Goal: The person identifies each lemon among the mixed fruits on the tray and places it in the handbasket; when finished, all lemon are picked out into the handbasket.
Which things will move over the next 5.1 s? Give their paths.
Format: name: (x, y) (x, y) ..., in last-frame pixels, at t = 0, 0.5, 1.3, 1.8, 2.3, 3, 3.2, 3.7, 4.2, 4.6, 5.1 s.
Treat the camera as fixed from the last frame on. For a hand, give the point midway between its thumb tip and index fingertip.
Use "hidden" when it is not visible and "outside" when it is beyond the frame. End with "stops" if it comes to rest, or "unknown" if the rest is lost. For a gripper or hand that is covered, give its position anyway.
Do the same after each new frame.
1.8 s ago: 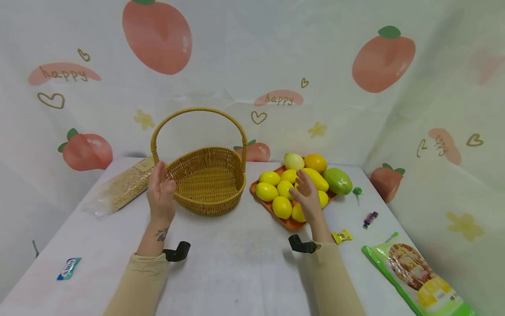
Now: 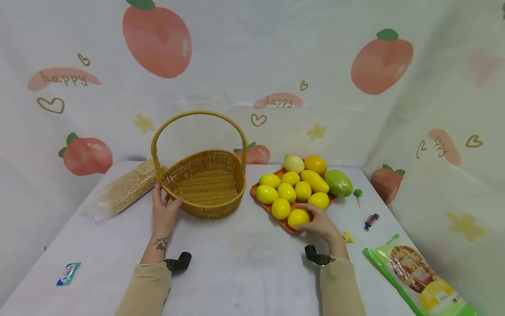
yellow lemon: (298, 219) (298, 219) (298, 205) (249, 179) (201, 170) (223, 191) stops
yellow lemon: (281, 209) (281, 209) (281, 209) (281, 209) (281, 209) (281, 209) (281, 209) (281, 209) (281, 209) (293, 223) (290, 221)
right hand: (293, 217) (294, 218) (293, 201) (245, 177) (197, 167) (212, 176) (234, 185) (285, 199) (285, 208) (286, 211) (286, 215)

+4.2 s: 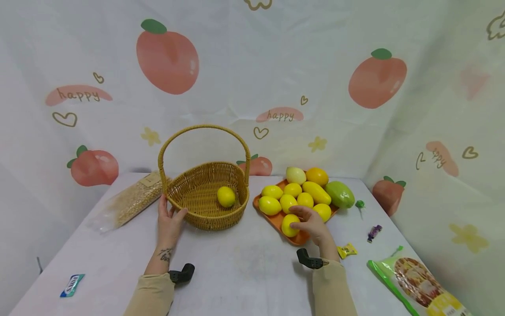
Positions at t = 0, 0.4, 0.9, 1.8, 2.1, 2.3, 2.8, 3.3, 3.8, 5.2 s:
yellow lemon: (290, 226) (294, 226) (291, 226) (280, 207) (253, 193) (233, 185) (215, 179) (231, 203) stops
right hand: (287, 218) (288, 221) (288, 225) (274, 206) (248, 191) (229, 183) (210, 177) (217, 183) (260, 189) (319, 206)

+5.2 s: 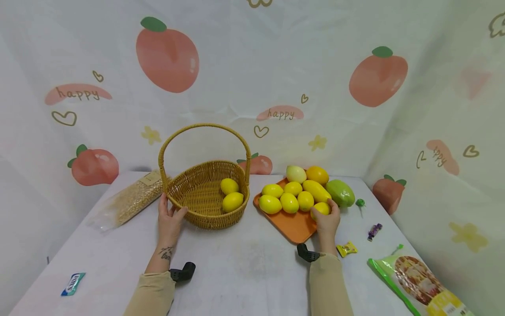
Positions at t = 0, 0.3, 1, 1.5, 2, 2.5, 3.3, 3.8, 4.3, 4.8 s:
yellow lemon: (320, 210) (319, 210) (319, 206) (291, 198) (243, 190) (220, 173) (207, 190) stops
right hand: (320, 205) (317, 206) (316, 202) (287, 193) (238, 187) (214, 170) (244, 179) (292, 187) (307, 193) (306, 198)

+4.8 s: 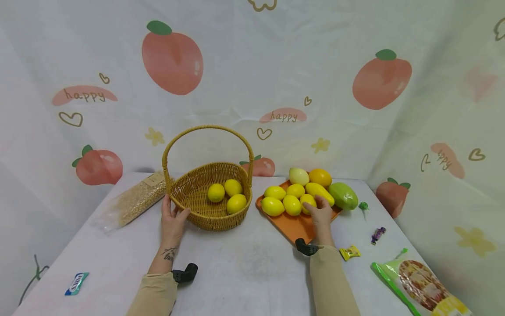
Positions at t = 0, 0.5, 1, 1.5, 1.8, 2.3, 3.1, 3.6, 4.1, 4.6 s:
yellow lemon: (308, 204) (308, 203) (309, 204) (284, 191) (241, 185) (214, 210) stops
right hand: (309, 201) (308, 202) (309, 201) (281, 188) (238, 181) (220, 179) (303, 188) (296, 195) (290, 200) (293, 201)

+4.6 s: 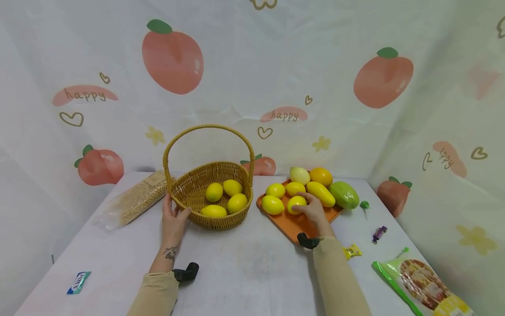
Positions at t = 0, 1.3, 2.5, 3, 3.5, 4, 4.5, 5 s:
yellow lemon: (297, 205) (217, 186) (190, 192) stops
yellow lemon: (273, 205) (273, 205) (273, 205) (273, 205) (271, 203) (273, 204) (268, 195) (236, 177)
right hand: (294, 200) (211, 180) (271, 190) (280, 197) (268, 200) (272, 201) (267, 192) (234, 174)

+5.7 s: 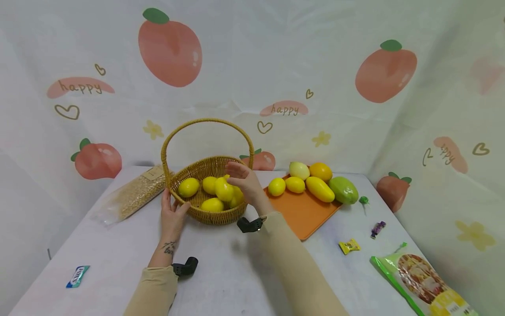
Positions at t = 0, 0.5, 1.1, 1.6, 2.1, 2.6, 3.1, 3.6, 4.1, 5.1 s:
yellow lemon: (276, 186) (276, 186) (276, 186) (276, 186) (278, 180) (273, 175) (244, 189) (217, 207) stops
right hand: (225, 172) (262, 178) (279, 178) (272, 182) (275, 177) (268, 173) (238, 188) (228, 187) (272, 177) (288, 184)

